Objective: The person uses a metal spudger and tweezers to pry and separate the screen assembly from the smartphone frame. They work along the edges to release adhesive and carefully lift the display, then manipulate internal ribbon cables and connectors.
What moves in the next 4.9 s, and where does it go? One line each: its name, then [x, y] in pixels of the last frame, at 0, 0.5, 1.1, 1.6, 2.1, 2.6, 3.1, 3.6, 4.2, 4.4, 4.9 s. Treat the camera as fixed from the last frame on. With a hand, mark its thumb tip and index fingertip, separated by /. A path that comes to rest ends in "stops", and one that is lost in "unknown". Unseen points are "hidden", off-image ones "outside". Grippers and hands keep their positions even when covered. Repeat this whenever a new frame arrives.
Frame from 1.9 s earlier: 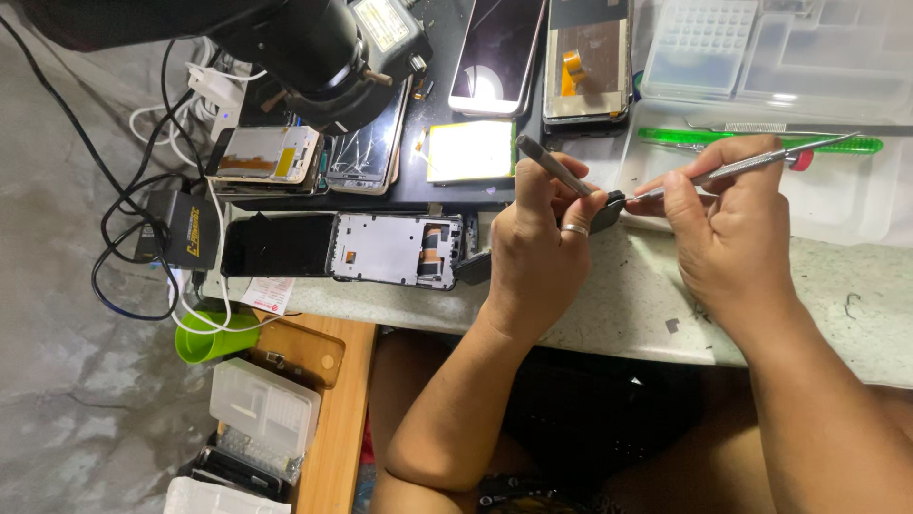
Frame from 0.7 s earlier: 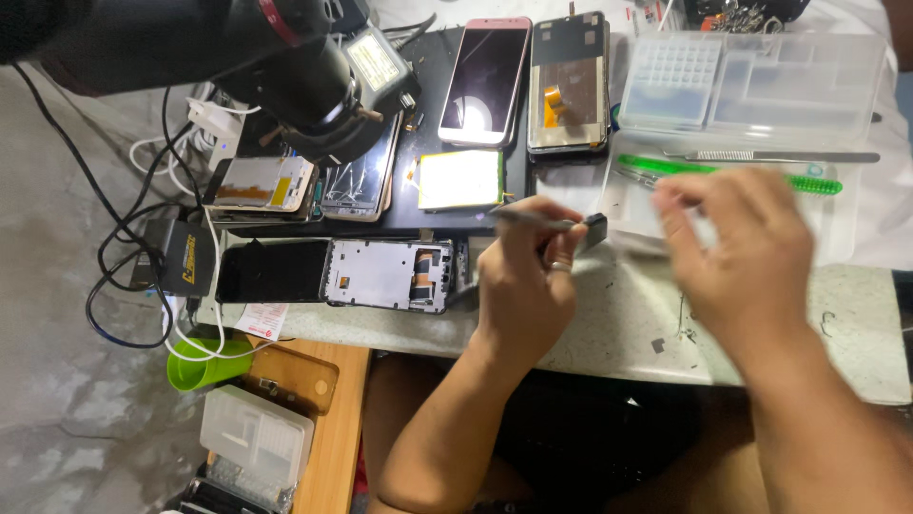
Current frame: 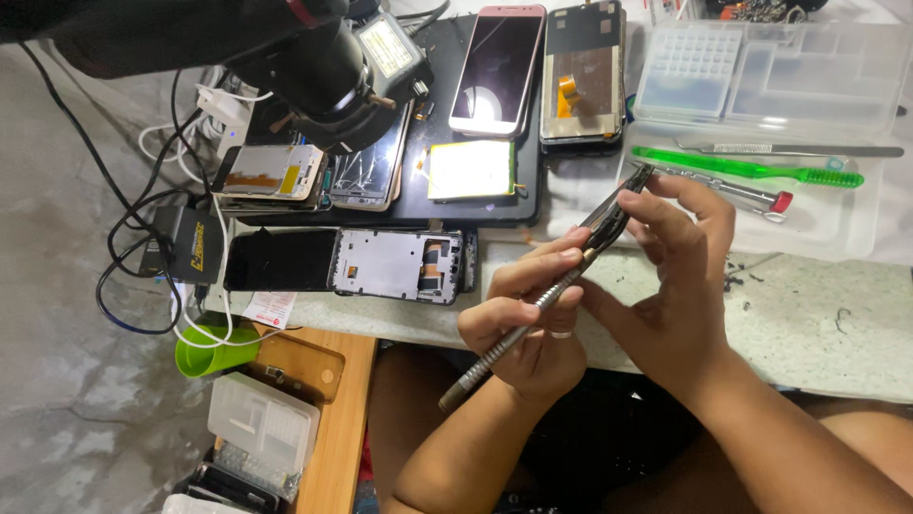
black smartphone with loose screen: [611, 221] [619, 215] [622, 220] [631, 207] [636, 206] [634, 208] [616, 234] [597, 243] [596, 243] [592, 244] [588, 245]
metal pry tool with knurled handle: [514, 336] [493, 300] [494, 289] [521, 351] [506, 286] [507, 303] [466, 355] [527, 380] [532, 366] [488, 338] [488, 351]
left hand: [578, 290]/[526, 301] [563, 276]/[513, 273] [561, 272]/[512, 266] [578, 301]/[532, 317] [571, 269]/[530, 266] [573, 279]/[532, 275] [566, 323]/[494, 314] [614, 295]/[558, 309] [616, 286]/[571, 283] [596, 287]/[564, 278] [592, 287]/[559, 281]
right hand: [576, 285]/[631, 201] [583, 272]/[638, 205] [586, 269]/[643, 215] [609, 248]/[687, 195] [624, 249]/[697, 189] [615, 254]/[692, 195] [578, 283]/[629, 246] [565, 296]/[602, 277] [549, 299]/[572, 283] [544, 302]/[565, 288] [545, 302]/[565, 289]

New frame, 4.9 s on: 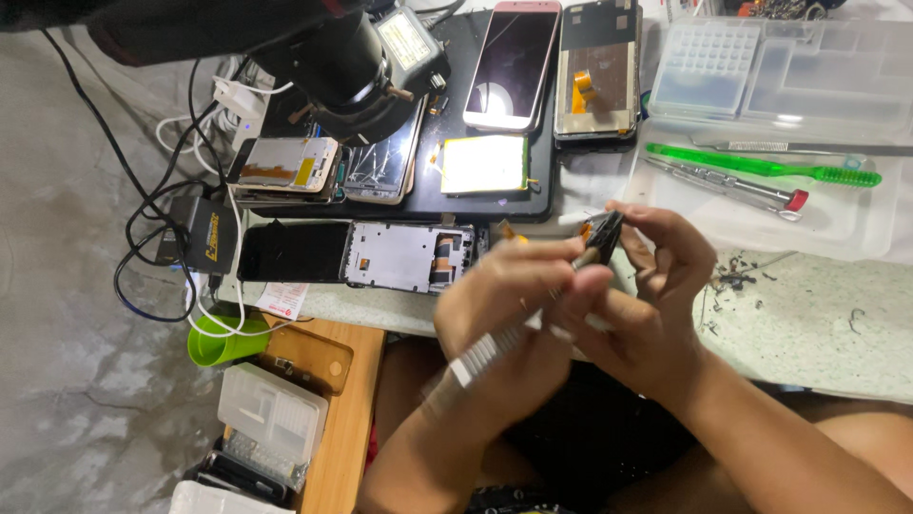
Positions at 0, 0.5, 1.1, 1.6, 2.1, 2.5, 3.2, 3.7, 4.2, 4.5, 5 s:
black smartphone with loose screen: [601, 240] [597, 245] [602, 244] [594, 245] [596, 252] [597, 252] [585, 250] [581, 267] stops
metal pry tool with knurled handle: [499, 343] [495, 333] [508, 340] [504, 341] [491, 337] [493, 335] [530, 354] [418, 286] [412, 267] stops
left hand: [605, 281]/[572, 274] [600, 284]/[564, 274] [613, 279]/[575, 271] [613, 278]/[577, 267] [607, 289]/[570, 279] [609, 287]/[572, 273] [620, 295]/[576, 277] [496, 266]/[469, 254] [476, 251]/[458, 242] [482, 252]/[461, 243] [486, 256]/[463, 246]
right hand: [555, 297]/[576, 284] [548, 299]/[571, 296] [552, 295]/[574, 286] [543, 307]/[566, 293] [535, 318]/[571, 312] [536, 309]/[569, 305] [541, 306]/[570, 280] [536, 307]/[552, 264] [539, 301]/[556, 229] [541, 307]/[555, 234] [540, 310]/[550, 239]

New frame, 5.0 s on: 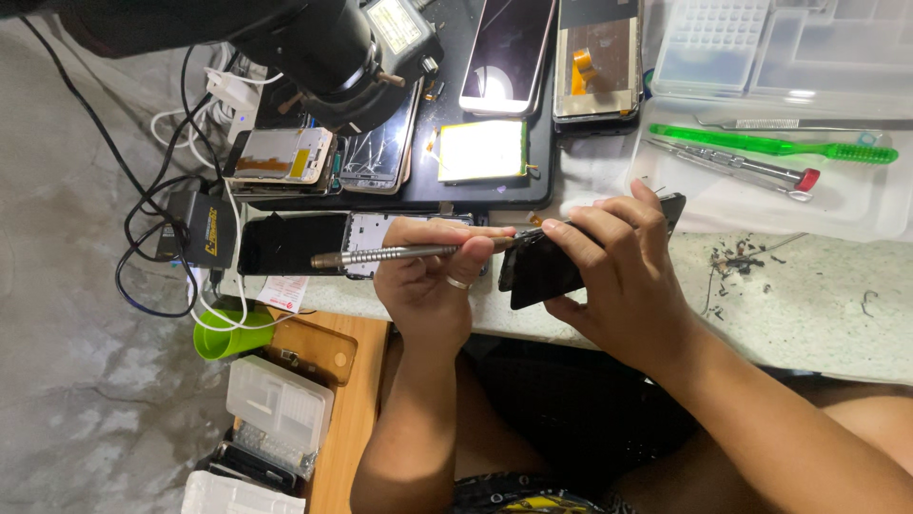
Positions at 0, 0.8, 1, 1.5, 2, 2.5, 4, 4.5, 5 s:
metal pry tool with knurled handle: [414, 253] [428, 240] [424, 233] [427, 250] [432, 239] [432, 241] [462, 296] [477, 299] [476, 267]
left hand: [485, 245]/[461, 235] [502, 243]/[478, 237] [497, 238]/[477, 231] [500, 242]/[476, 235] [511, 241]/[490, 237] [506, 246]/[488, 237] [536, 279]/[518, 267] [532, 281]/[524, 265] [526, 265]/[500, 246]
right hand: [542, 299]/[551, 227] [556, 299]/[540, 238] [553, 293]/[542, 236] [551, 286]/[547, 230] [547, 288]/[540, 236] [546, 290]/[541, 240] [591, 258]/[600, 233] [585, 258]/[595, 240] [578, 256]/[591, 246]

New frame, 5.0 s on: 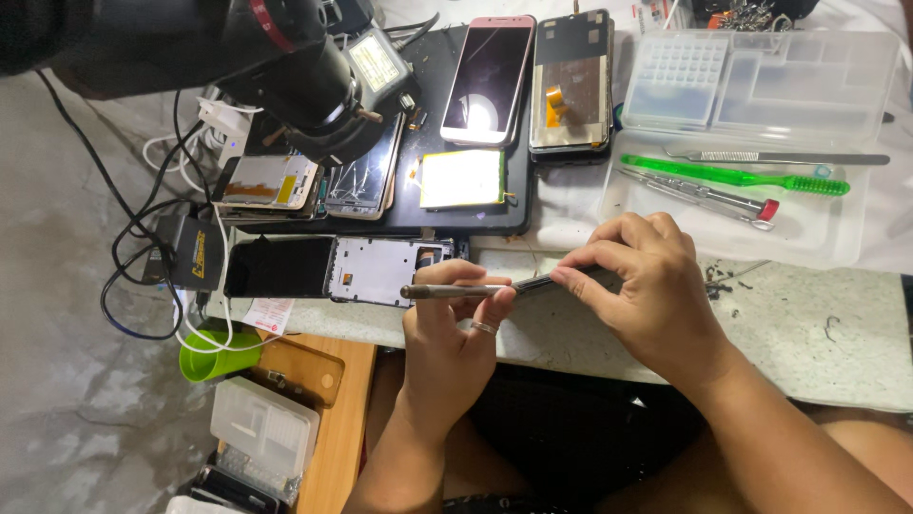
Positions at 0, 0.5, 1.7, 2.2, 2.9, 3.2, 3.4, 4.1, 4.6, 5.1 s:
metal pry tool with knurled handle: [456, 291] [480, 317] [468, 317] [462, 315] [470, 314] [481, 316] [475, 319] [493, 328] [479, 308] [479, 314]
left hand: [506, 289]/[480, 271] [523, 304]/[496, 297] [523, 299]/[499, 295] [521, 301]/[497, 300] [531, 298]/[504, 292] [540, 300]/[514, 293] [534, 299]/[516, 299] [550, 308]/[523, 302] [536, 298]/[521, 301] [546, 298]/[518, 294]

